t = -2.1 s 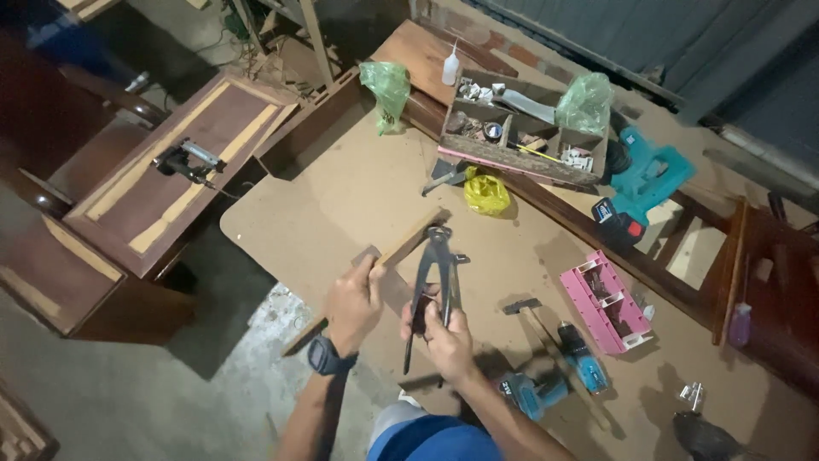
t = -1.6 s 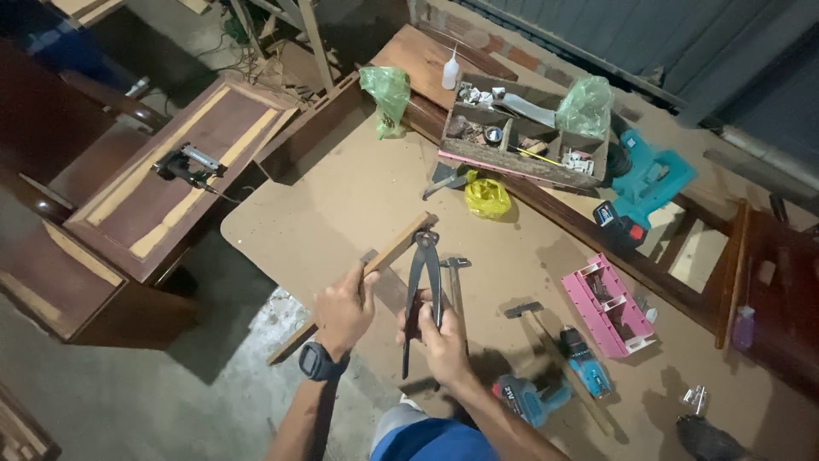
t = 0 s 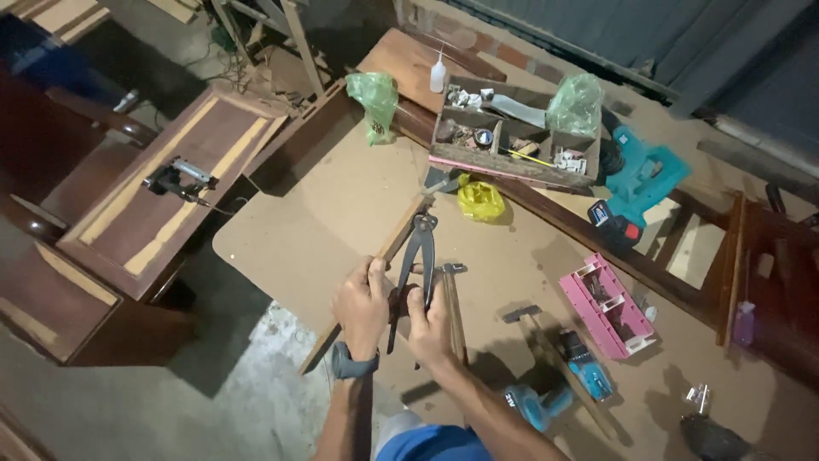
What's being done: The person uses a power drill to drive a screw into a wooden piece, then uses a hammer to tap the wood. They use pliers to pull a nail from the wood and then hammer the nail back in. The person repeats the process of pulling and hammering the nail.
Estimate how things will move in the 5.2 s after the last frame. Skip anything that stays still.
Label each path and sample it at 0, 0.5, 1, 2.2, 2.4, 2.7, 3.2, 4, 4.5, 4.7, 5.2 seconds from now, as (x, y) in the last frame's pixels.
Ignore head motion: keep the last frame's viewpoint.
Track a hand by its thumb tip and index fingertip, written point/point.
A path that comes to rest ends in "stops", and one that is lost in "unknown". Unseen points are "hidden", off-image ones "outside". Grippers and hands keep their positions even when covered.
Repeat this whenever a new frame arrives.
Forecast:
black metal pincers: (417, 264) (418, 260) (425, 269) (610, 351) (622, 358) (633, 356) (606, 449) (550, 401) (503, 365) (504, 363) (546, 350)
short wooden strip: (367, 279) (388, 267) (386, 270) (339, 332) (351, 353) (387, 385) (411, 394) (406, 401) (448, 386) (461, 386) (338, 399)
left hand: (376, 257)/(387, 271) (383, 259)/(396, 276) (382, 266)/(398, 283) (331, 327)/(351, 341) (344, 344)/(364, 362) (385, 376)/(403, 382) (438, 381)/(427, 381) (445, 380)/(422, 390) (458, 384)/(453, 374) (463, 380)/(468, 380) (336, 392)/(344, 389)
right hand: (416, 285)/(414, 265) (416, 281)/(411, 274) (416, 293)/(424, 275) (593, 361)/(580, 335) (602, 371)/(598, 337) (599, 372)/(587, 332) outside/(521, 410) (528, 435)/(515, 392) (479, 385)/(470, 359) (475, 386)/(478, 355) (510, 372)/(514, 354)

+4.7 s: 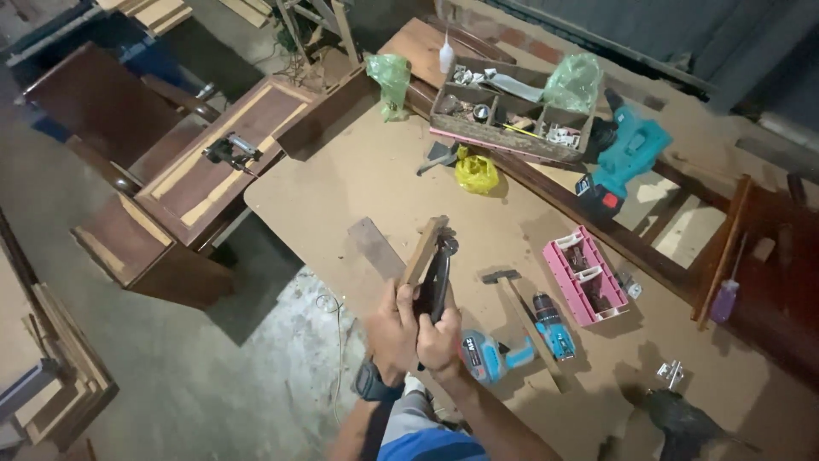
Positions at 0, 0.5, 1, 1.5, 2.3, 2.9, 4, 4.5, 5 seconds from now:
black metal pincers: (436, 277) (496, 293) (577, 322) (581, 319) (650, 406) (613, 427) stops
short wooden strip: (402, 297) (311, 317) (294, 355) (313, 348) (354, 285) (344, 227) hidden hidden hidden
left hand: (401, 289)/(412, 297) (314, 310)/(321, 309) (291, 349)/(308, 363) (316, 339)/(328, 359) (350, 252)/(371, 262) (390, 219)/(392, 207) unknown
right hand: (422, 308)/(428, 282) (472, 319)/(477, 303) (568, 336)/(561, 314) (575, 339)/(573, 301) (645, 418)/(642, 415) outside outside outside outside

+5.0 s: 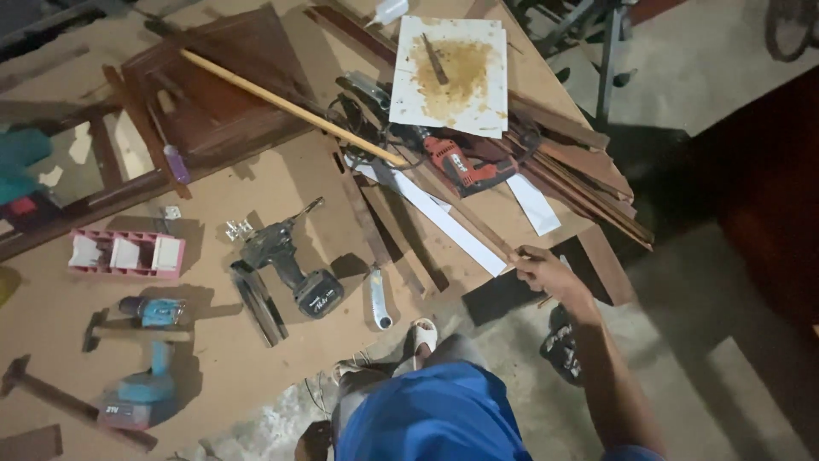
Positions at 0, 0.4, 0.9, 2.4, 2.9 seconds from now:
long thin wooden strip: (463, 220) (428, 218) (427, 209) (111, 407) outside
left hand: (330, 426)/(334, 418) (334, 414)/(337, 413) (390, 289)/(364, 259) (17, 417)/(39, 404) outside
right hand: (506, 257)/(515, 266) (471, 270)/(473, 277) (496, 235)/(479, 223) (304, 354)/(306, 357) (147, 453)/(153, 447)

